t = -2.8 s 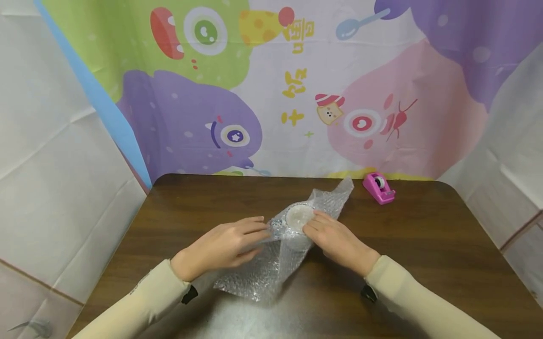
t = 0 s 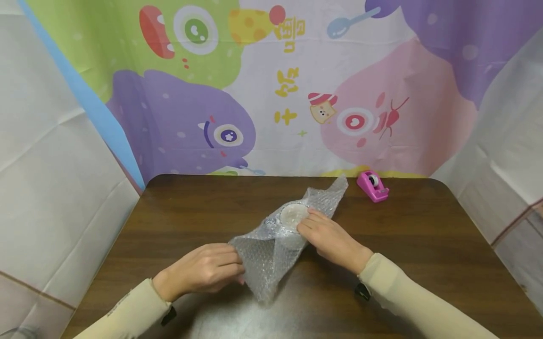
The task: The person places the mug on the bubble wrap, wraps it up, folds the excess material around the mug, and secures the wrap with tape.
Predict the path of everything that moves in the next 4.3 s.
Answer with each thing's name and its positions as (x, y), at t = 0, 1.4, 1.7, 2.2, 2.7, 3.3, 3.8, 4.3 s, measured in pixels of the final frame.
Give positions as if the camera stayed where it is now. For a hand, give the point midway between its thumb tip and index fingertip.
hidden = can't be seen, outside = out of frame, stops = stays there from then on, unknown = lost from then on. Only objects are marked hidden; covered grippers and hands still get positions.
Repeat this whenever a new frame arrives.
clear bubble wrap sheet: (282, 242) (291, 235) (292, 235) (297, 227) stops
left hand: (243, 270) (263, 248) (269, 242) (277, 230) (286, 219) (290, 212) stops

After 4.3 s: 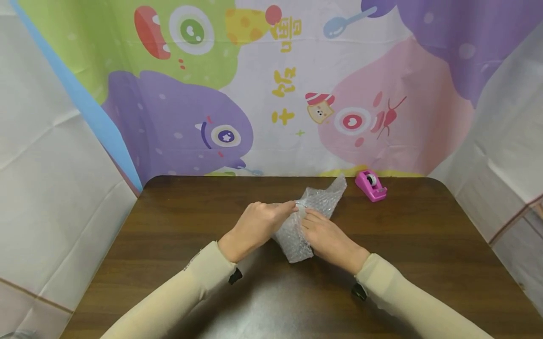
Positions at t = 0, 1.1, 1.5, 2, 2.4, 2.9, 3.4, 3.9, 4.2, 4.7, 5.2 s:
left hand: (290, 209) (285, 230) (288, 230) (288, 234) (291, 234) (293, 234) (293, 232) (291, 232) (290, 234) (290, 230) (289, 230)
right hand: (302, 229) (297, 228) (299, 227) (300, 220) (300, 223) (300, 225) (297, 231) (290, 236) stops

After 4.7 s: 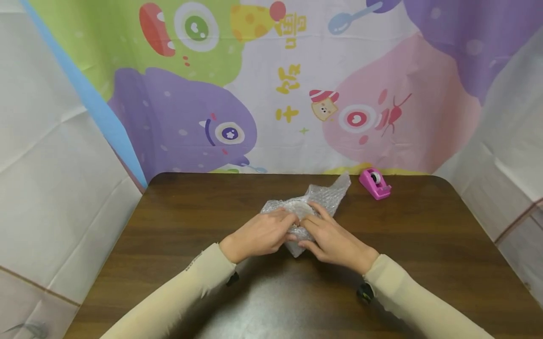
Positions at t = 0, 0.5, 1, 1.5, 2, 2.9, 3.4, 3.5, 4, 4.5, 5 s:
right hand: (295, 232) (295, 233) (294, 232) (294, 233) (294, 227) (310, 192) (321, 173) (322, 170) (325, 162) (333, 175) (333, 173)

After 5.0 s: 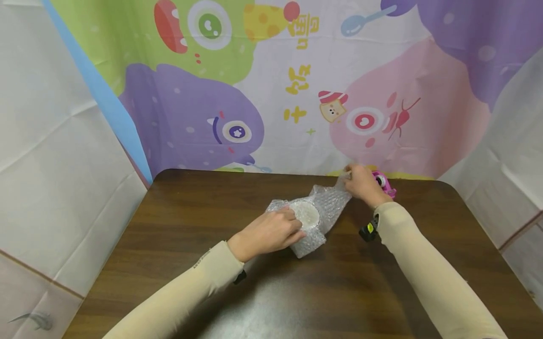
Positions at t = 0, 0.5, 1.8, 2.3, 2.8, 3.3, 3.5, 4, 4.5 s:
right hand: (339, 174) (340, 173) (333, 177) (327, 184) (318, 193) (305, 203) (301, 199) (308, 191) (304, 198)

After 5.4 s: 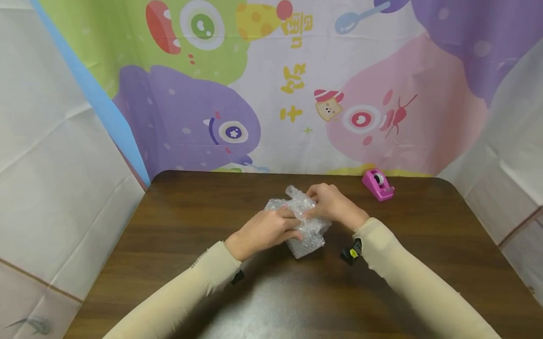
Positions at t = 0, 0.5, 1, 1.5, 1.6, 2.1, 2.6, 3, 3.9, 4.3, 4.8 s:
right hand: (301, 204) (300, 205) (301, 205) (303, 206) (302, 206) (301, 202) (304, 204) (302, 201) (320, 204) (335, 201) (353, 191)

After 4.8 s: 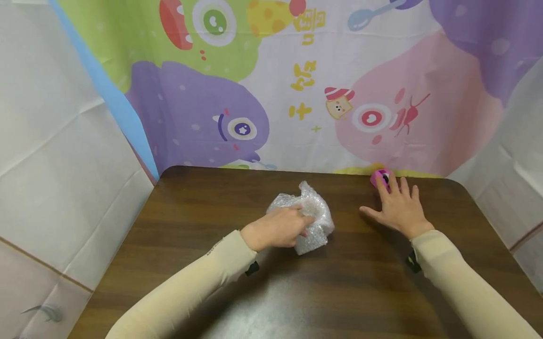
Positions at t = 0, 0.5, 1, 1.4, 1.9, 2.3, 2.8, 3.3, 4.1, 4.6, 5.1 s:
right hand: (361, 191) (376, 179) (388, 185) (382, 187) (379, 189) (378, 189) (383, 187) (379, 187) (382, 185) (382, 191) (384, 190)

